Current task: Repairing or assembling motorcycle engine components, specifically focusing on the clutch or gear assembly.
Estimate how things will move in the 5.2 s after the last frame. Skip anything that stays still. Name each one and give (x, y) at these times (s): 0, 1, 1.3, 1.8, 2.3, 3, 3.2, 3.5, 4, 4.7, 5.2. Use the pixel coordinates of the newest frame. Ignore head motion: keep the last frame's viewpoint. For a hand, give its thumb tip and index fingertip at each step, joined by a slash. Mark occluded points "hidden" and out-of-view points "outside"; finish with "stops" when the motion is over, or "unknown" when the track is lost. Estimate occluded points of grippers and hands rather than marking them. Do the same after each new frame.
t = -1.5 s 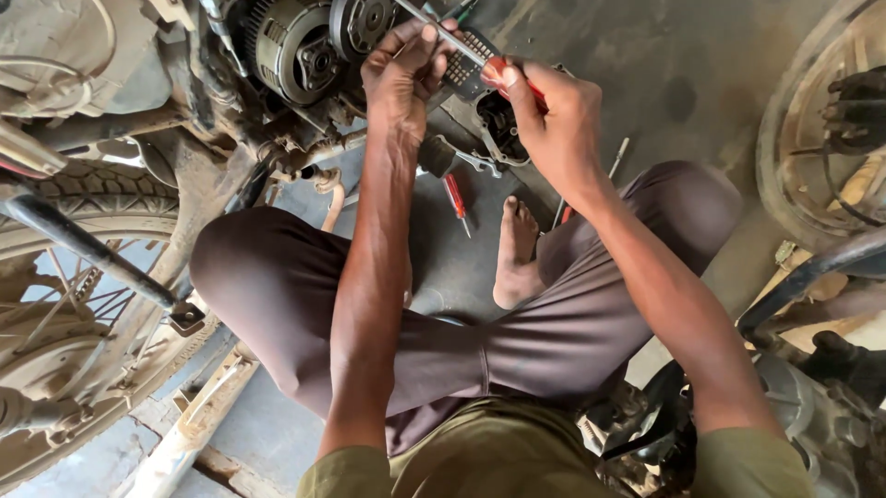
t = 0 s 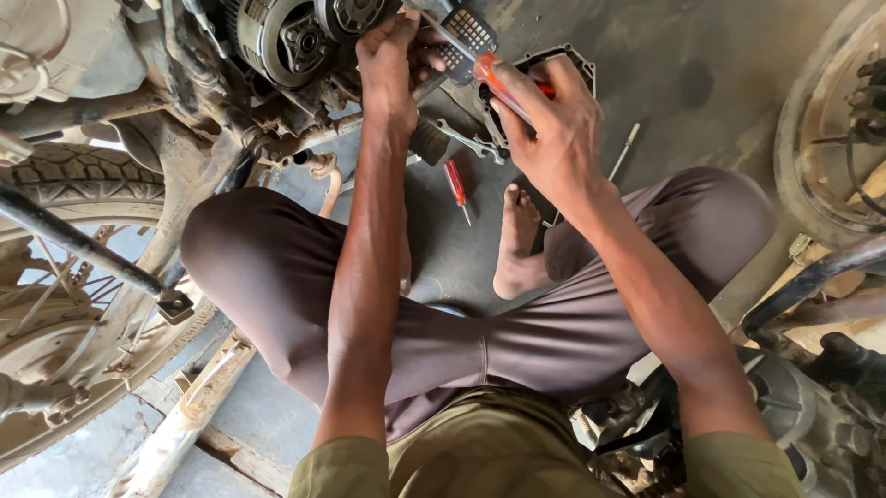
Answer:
left hand: (410, 12)/(430, 18) (422, 13)/(424, 20) (419, 19)/(417, 25) (412, 16)/(409, 16) (409, 21)/(412, 12) (410, 14)/(416, 2) (410, 9)/(412, 0) (412, 12)/outside (403, 9)/outside (416, 16)/outside (367, 22)/(448, 1)
right hand: (496, 102)/(498, 66) (506, 99)/(510, 70) (510, 121)/(517, 82) (499, 123)/(516, 81) (543, 76)/(511, 94) (517, 96)/(506, 94) (497, 119)/(502, 76) (517, 82)/(501, 84) (497, 97)/(502, 62) (486, 108)/(497, 67) (480, 99)/(488, 65)

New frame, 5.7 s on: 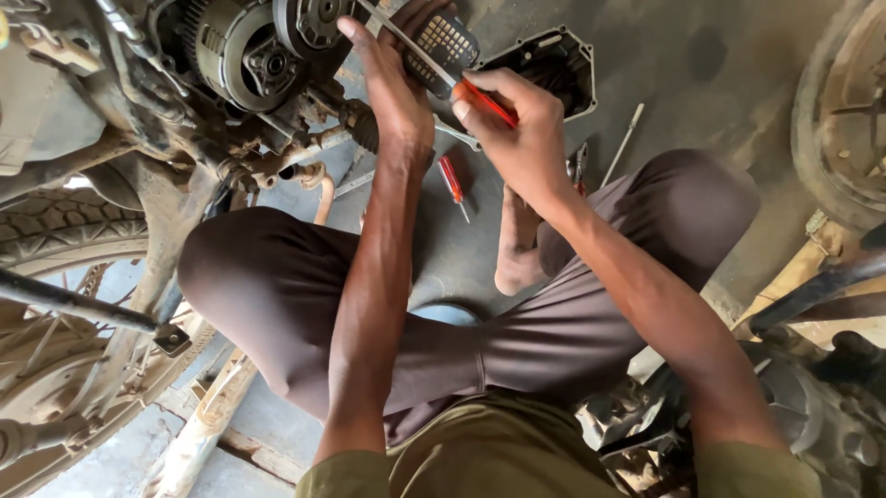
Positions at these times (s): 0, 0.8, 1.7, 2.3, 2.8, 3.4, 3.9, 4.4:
large red-handled screwdriver: (443, 75) (413, 124) (417, 123) (406, 112) (401, 107) (400, 113) (391, 108) (393, 129)
left hand: (341, 34)/(426, 3) (357, 57)/(368, 36) (351, 58)/(367, 34) (348, 76)/(352, 62) (335, 84)/(336, 71) (333, 47)/(340, 47) (323, 41)/(332, 35) (338, 48)/(356, 28)
right hand: (461, 103)/(465, 78) (441, 159)/(434, 125) (441, 156)/(433, 131) (439, 146)/(423, 112) (433, 143)/(422, 109) (439, 152)/(425, 120) (428, 144)/(411, 114) (425, 165)/(432, 114)

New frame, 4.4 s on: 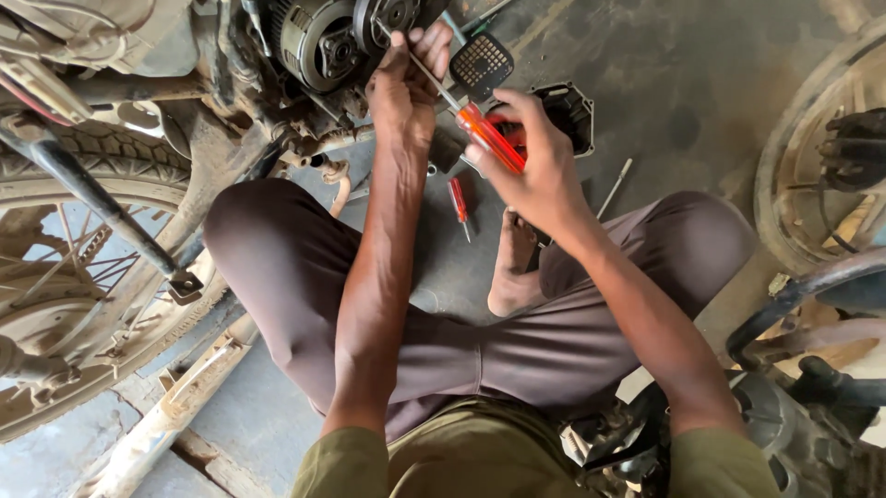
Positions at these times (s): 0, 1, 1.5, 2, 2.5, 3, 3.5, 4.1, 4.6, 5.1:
large red-handled screwdriver: (455, 105) (451, 99) (453, 90) (450, 93) (478, 79) (478, 76) (481, 68) (493, 60) (449, 106) (446, 111)
left hand: (397, 42)/(416, 29) (342, 38)/outside (348, 33)/outside (369, 31)/outside (433, 33)/(411, 11) (442, 37)/(409, 6) (370, 17)/outside (371, 14)/outside (380, 56)/(378, 50) (394, 58)/(399, 47)
right hand: (479, 141)/(490, 99) (469, 128)/(475, 101) (475, 114)/(472, 102) (481, 113)/(476, 108) (494, 109)/(505, 79) (494, 108)/(504, 78) (490, 104)/(500, 70) (501, 88)/(512, 69) (475, 137)/(486, 108) (465, 148)/(465, 117)

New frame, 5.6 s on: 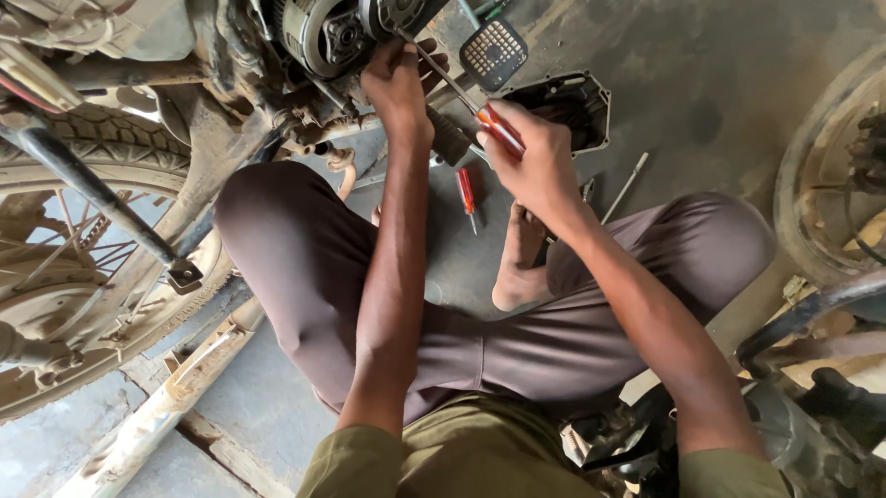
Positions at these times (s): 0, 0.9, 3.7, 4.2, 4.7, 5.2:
large red-handled screwdriver: (464, 101) (474, 91) (486, 76) (489, 69) (494, 84) (497, 81)
round metal clutch rotor: (395, 8) (395, 8) outside outside outside (399, 0)
left hand: (410, 44)/(418, 34) (416, 50)/(424, 41) outside outside outside outside
right hand: (485, 134)/(491, 100) (486, 128)/(494, 103) (500, 92)/(494, 110) (506, 106)/(502, 114) (505, 116)/(516, 107) (509, 110)/(522, 101)

